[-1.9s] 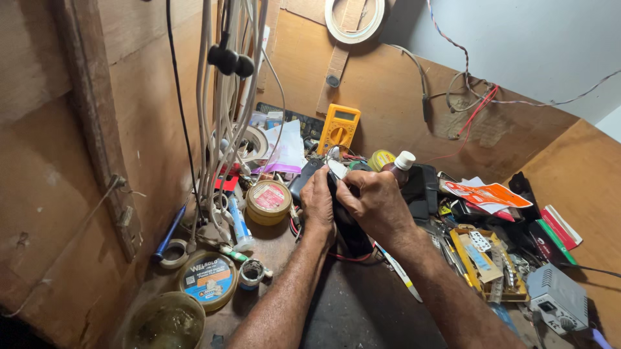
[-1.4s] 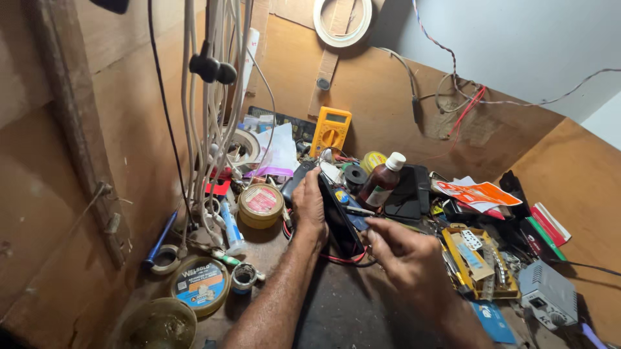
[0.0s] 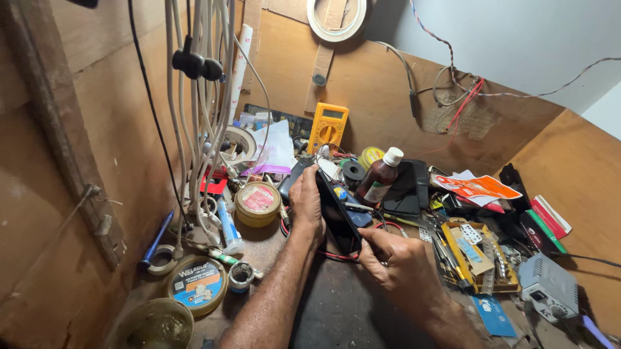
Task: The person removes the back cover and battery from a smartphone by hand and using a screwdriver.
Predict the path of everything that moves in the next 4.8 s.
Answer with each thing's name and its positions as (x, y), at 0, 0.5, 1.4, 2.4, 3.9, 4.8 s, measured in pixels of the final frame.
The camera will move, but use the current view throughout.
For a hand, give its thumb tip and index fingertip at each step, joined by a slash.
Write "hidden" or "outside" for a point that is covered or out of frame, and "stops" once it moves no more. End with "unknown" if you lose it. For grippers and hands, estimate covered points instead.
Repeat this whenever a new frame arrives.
black smartphone: (338, 212) (340, 215) (342, 215) (335, 188) (327, 186) (327, 186)
flat metal pry tool: hidden hidden hidden (381, 249) (365, 211) (365, 211)
left hand: (313, 165)/(327, 169) (320, 161)/(329, 179) (319, 162)/(333, 173) (338, 161)/(334, 156) (341, 173)/(313, 160) (341, 172)/(312, 161)
right hand: (360, 247)/(361, 234) (367, 247)/(368, 222) (364, 249)/(366, 225) (372, 246)/(387, 227) (367, 217)/(367, 207) (366, 220)/(367, 209)

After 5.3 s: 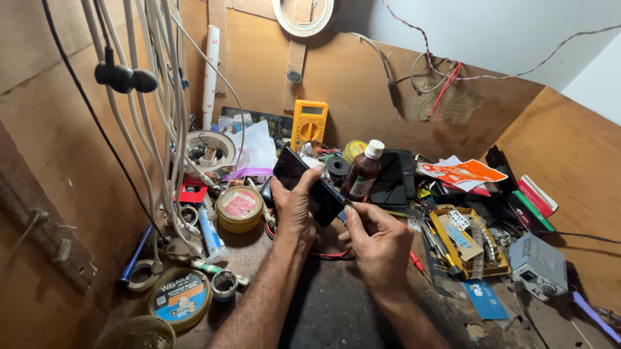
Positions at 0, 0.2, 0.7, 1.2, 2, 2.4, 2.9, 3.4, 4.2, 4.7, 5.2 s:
black smartphone: (309, 186) (309, 186) (310, 186) (314, 182) (304, 174) (304, 176) (304, 179) (316, 192) (315, 189) (320, 191) (321, 183)
flat metal pry tool: (347, 207) (351, 207) (354, 204) (350, 205) (335, 181) (340, 192) (339, 187) (357, 204) hidden hidden hidden
left hand: (318, 167)/(293, 156) (317, 169)/(292, 157) (316, 166)/(293, 158) (297, 152)/(307, 150) (291, 152)/(301, 148) (294, 156)/(277, 159) (294, 158)/(281, 153) (298, 159)/(314, 160) (299, 163)/(316, 161) (301, 163)/(318, 162) (322, 172)/(319, 164)
right hand: (347, 210)/(345, 205) (347, 210)/(345, 199) (347, 211)/(348, 200) (351, 203)/(348, 196) (334, 193)/(338, 181) (335, 193)/(340, 183) (340, 197)/(341, 192) (358, 217)/(365, 207) (336, 218)/(337, 190) (339, 215)/(342, 189) (338, 214)/(340, 185)

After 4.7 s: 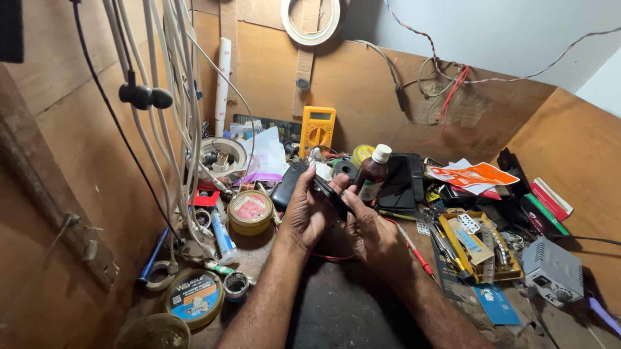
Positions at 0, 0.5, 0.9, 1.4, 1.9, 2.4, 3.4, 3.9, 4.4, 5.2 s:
black smartphone: (329, 195) (330, 187) (333, 188) (333, 188) (336, 194) (341, 199) (340, 204) (339, 203) (342, 197) (342, 202)
left hand: (310, 167)/(327, 167) (331, 176)/(328, 168) (338, 185)/(332, 164) (340, 188)/(331, 163) (345, 198)/(332, 161) (352, 208)/(327, 167) (351, 211)/(335, 168) (351, 212)/(340, 168) (348, 210)/(342, 166) (354, 214)/(337, 166)
right hand: (348, 218)/(351, 193) (347, 217)/(349, 189) (353, 220)/(361, 188) (354, 222)/(364, 189) (361, 219)/(362, 191) (350, 181)/(346, 175) (347, 178)/(346, 178) (346, 176)/(338, 159) (348, 165)/(341, 169) (351, 173)/(348, 180)

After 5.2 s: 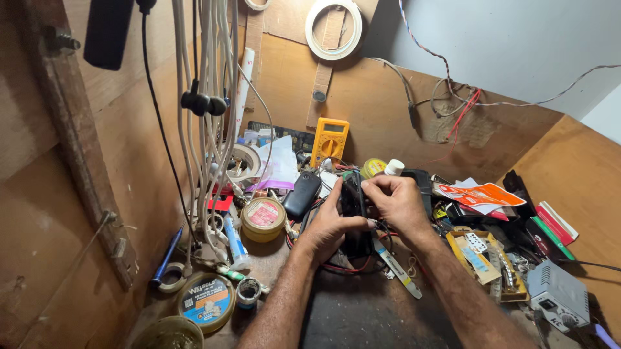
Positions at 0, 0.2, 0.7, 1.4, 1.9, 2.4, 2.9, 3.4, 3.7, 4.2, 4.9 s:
left hand: (368, 225)/(351, 176) (367, 225)/(344, 179) (367, 224)/(344, 177) (368, 224)/(342, 180) (369, 226)/(342, 180) (368, 226)/(360, 179) (368, 225)/(362, 181) (371, 226)/(362, 182) (360, 213)/(350, 175) (358, 207)/(346, 174) (351, 202)/(342, 173)
right hand: (366, 184)/(361, 191) (364, 191)/(360, 196) (367, 193)/(359, 202) (367, 193)/(361, 196) (369, 195)/(366, 187) (367, 190)/(362, 174) (364, 186)/(359, 174) (363, 177)/(358, 173) (378, 201)/(370, 193) (371, 231)/(368, 214) (376, 233)/(374, 216)

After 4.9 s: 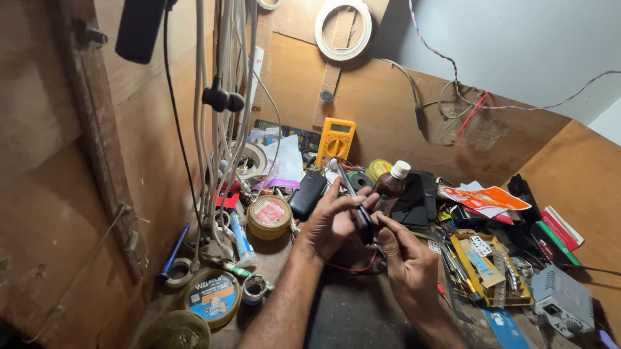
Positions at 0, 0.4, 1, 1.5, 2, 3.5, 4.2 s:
black smartphone: (355, 204) (350, 199) (351, 210) (350, 209) (350, 210) (363, 215) (361, 214)
left hand: (357, 202)/(349, 173) (346, 192)/(349, 166) (322, 175)/(361, 176) (322, 177)/(361, 175) (321, 178)/(365, 183) (376, 199)/(362, 192) (369, 203)/(359, 191)
right hand: (382, 233)/(380, 216) (382, 234)/(369, 229) (378, 239)/(372, 231) (373, 243)/(373, 233) (373, 242)/(375, 233) (380, 244)/(385, 228) (382, 230)/(378, 224)

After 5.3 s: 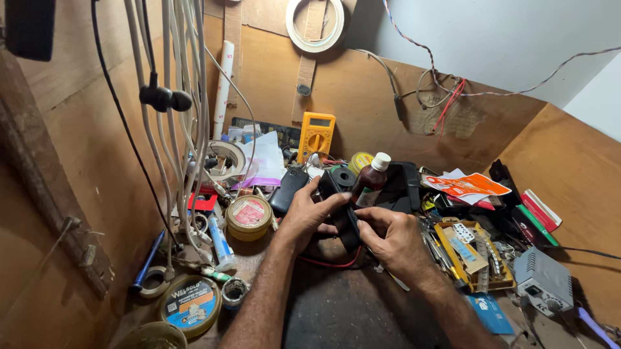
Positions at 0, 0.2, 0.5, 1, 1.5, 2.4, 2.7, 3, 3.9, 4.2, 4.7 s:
black smartphone: (340, 210) (340, 211) (341, 210) (334, 194) (334, 190) (332, 183) (332, 185) (331, 184) (332, 184) (331, 187) (329, 189)
flat metal pry tool: (390, 271) (390, 271) (390, 271) (390, 271) (374, 244) (351, 177) (350, 177) (344, 174) (338, 172) (346, 172) (401, 233)
left hand: (347, 196)/(332, 177) (344, 191)/(327, 177) (343, 192)/(321, 176) (338, 179)/(316, 154) (349, 190)/(315, 145) (353, 189)/(314, 141) (352, 191)/(312, 139) (350, 190)/(310, 140) (350, 191)/(310, 142) (349, 189)/(309, 145) (341, 179)/(305, 152)
right hand: (360, 225)/(356, 216) (360, 225)/(357, 216) (361, 223)/(358, 216) (386, 226)/(381, 222) (371, 248)/(374, 240) (357, 173)/(356, 156) (356, 173)/(355, 156) (351, 173)/(350, 159) (346, 171)/(339, 164) (356, 167)/(353, 156) (395, 231)/(400, 225)

